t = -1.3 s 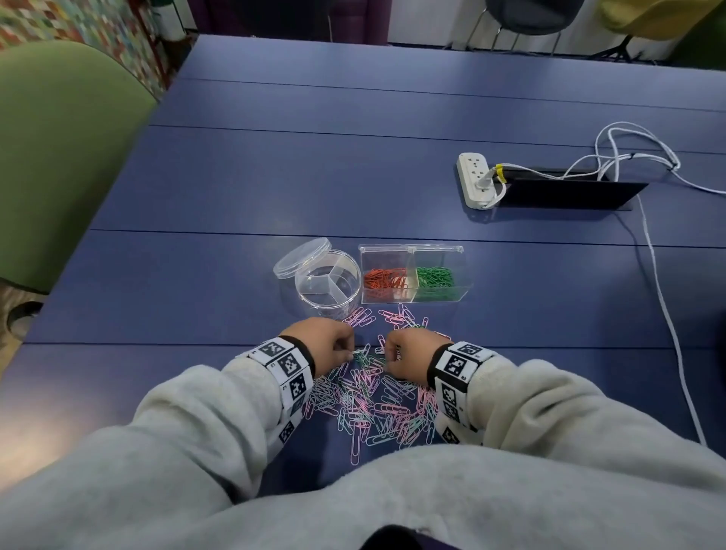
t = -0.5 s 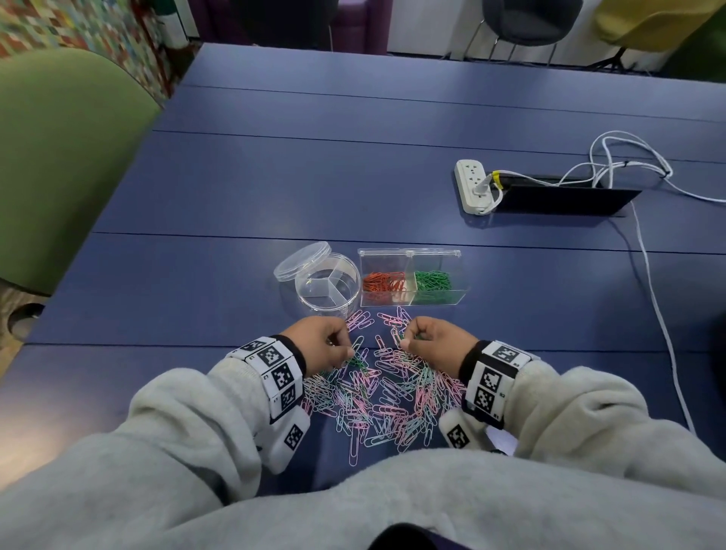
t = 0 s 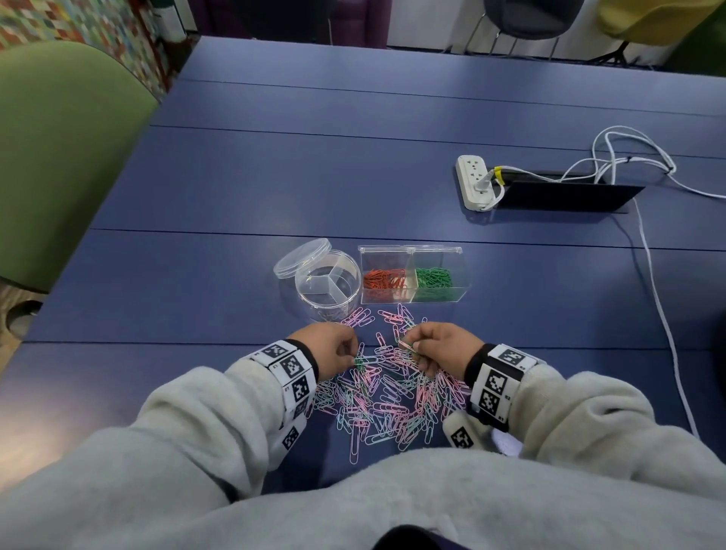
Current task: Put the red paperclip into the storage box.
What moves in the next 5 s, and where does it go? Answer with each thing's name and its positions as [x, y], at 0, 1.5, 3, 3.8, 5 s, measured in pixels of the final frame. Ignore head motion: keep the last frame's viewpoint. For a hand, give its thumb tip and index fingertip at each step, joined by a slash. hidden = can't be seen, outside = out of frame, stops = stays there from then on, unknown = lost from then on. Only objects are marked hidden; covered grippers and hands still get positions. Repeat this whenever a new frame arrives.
left hand: [355, 355]/[356, 352] [396, 341]/[382, 342] [361, 341]/[350, 341] [369, 363]/[374, 347] [361, 351]/[355, 350]
right hand: [418, 346]/[405, 345] [397, 348]/[399, 344] [407, 349]/[400, 357] [395, 372]/[397, 365] [444, 333]/[427, 336]

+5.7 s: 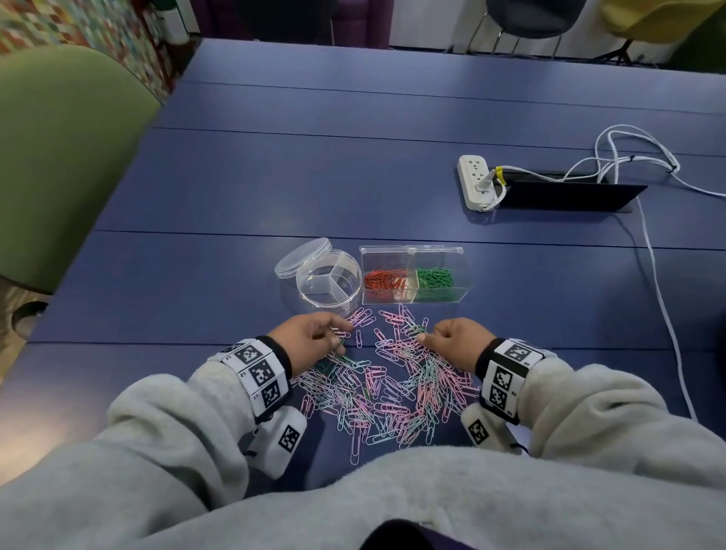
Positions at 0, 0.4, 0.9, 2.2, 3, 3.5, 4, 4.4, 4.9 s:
left hand: [334, 336]/[354, 330] [322, 329]/[349, 331] [331, 367]/[329, 362] [344, 377]/[346, 374] [361, 385]/[362, 378] [352, 355]/[351, 362] [333, 347]/[358, 354] [359, 388]/[363, 380] [357, 386]/[357, 384]
right hand: [414, 335]/[445, 345] [402, 339]/[421, 350] [364, 392]/[354, 387] [399, 380]/[400, 384] [410, 348]/[422, 368] [435, 335]/[437, 353] [450, 346]/[440, 365] [424, 352]/[427, 357] [421, 364]/[424, 360]

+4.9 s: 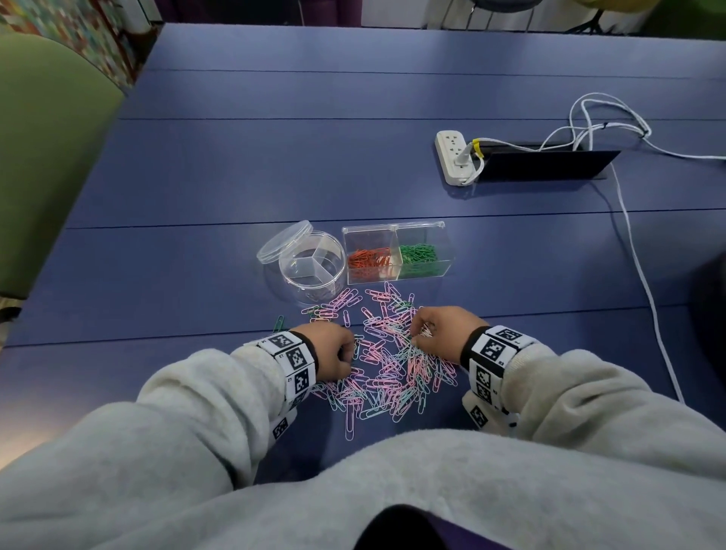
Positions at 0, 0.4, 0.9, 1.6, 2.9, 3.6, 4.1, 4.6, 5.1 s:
bunch of green paperclips: hidden hidden hidden hidden [276, 320] [289, 317] [297, 315] hidden hidden
left hand: [347, 364]/[347, 362] [326, 325]/[324, 330] [296, 324]/[317, 320] [326, 323]/[320, 335] [295, 327]/[290, 330] [319, 315]/[318, 308] [318, 322]/[306, 323] [277, 327]/[270, 318] [252, 327]/[254, 311]
right hand: [410, 338]/[412, 334] [403, 344]/[412, 344] [439, 357]/[450, 349] [437, 373]/[439, 364] [424, 297]/[419, 308] [407, 301]/[408, 297] [398, 315]/[417, 315] [422, 298]/[421, 301] [412, 313]/[401, 324]

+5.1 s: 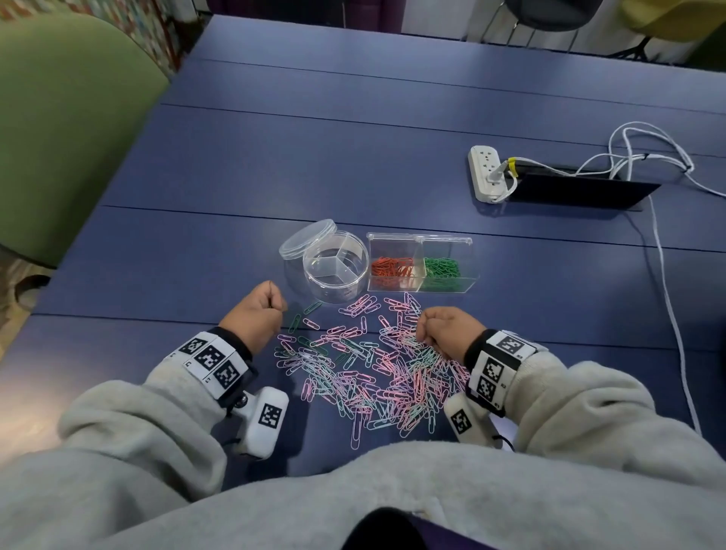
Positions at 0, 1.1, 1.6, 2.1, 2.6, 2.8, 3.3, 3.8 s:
left hand: [270, 323]/[274, 307] [285, 276]/[291, 306] [319, 314]/[306, 312] [297, 298]/[290, 297] [255, 318]/[272, 290] [264, 311]/[264, 305] [299, 326]/[290, 321] [295, 315]/[289, 324]
right hand: [430, 327]/[419, 338] [403, 342]/[403, 334] [354, 341]/[356, 337] [389, 318]/[394, 323] [391, 328]/[370, 330] [377, 333]/[363, 333] [374, 346]/[380, 348] [391, 328]/[368, 332]

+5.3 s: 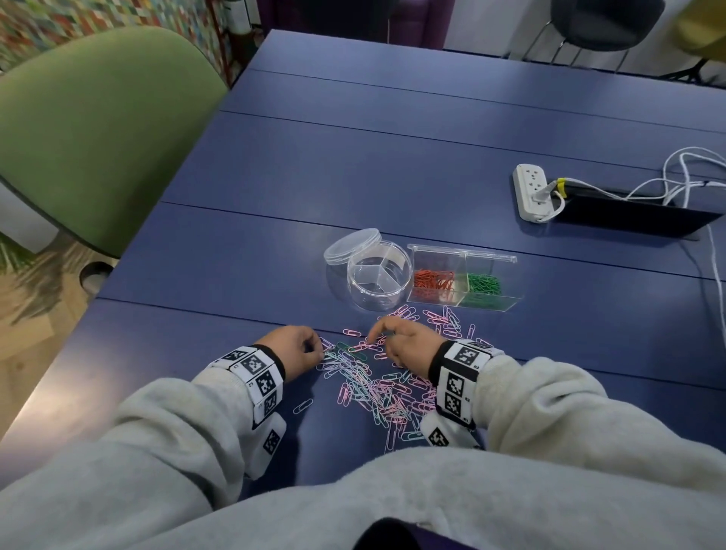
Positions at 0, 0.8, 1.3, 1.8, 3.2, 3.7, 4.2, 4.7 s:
bunch of green paperclips: hidden hidden hidden [532, 367] [500, 365] [506, 385] [484, 352] [501, 352]
left hand: [322, 353]/[318, 355] [287, 331]/[289, 334] [302, 332]/[316, 334] [365, 314]/[359, 343] [434, 351]/[434, 353] [437, 366]/[441, 364] [457, 365]/[462, 365] [434, 367]/[441, 366]
right hand: [397, 343]/[371, 345] [346, 351]/[349, 346] [420, 312]/[419, 318] [522, 344]/[523, 352] [476, 373]/[484, 367] [480, 390]/[490, 394] [474, 362]/[475, 366] [519, 354]/[519, 367]

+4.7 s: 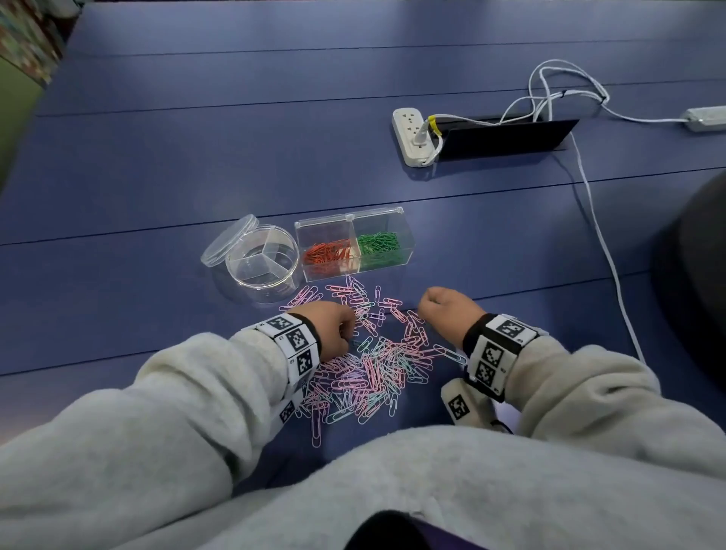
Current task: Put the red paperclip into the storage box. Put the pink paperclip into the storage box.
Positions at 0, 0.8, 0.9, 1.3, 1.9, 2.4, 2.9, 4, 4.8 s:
bunch of green paperclips: [406, 306] [430, 297] [426, 283] [406, 226] hidden hidden hidden hidden hidden
left hand: [345, 341]/[352, 338] [348, 301]/[346, 315] [342, 281]/[344, 289] [364, 223]/[365, 226] [379, 201]/[383, 206] [341, 244]/[351, 244] [279, 353]/[275, 328] [237, 360]/[231, 326] [247, 405]/[243, 358]
right hand: [422, 303]/[423, 316] [424, 278]/[431, 289] [420, 263]/[423, 273] [397, 204]/[397, 210] [401, 198]/[389, 207] [408, 228]/[405, 237] [391, 310]/[385, 299] [414, 278]/[415, 265] [392, 381]/[395, 341]

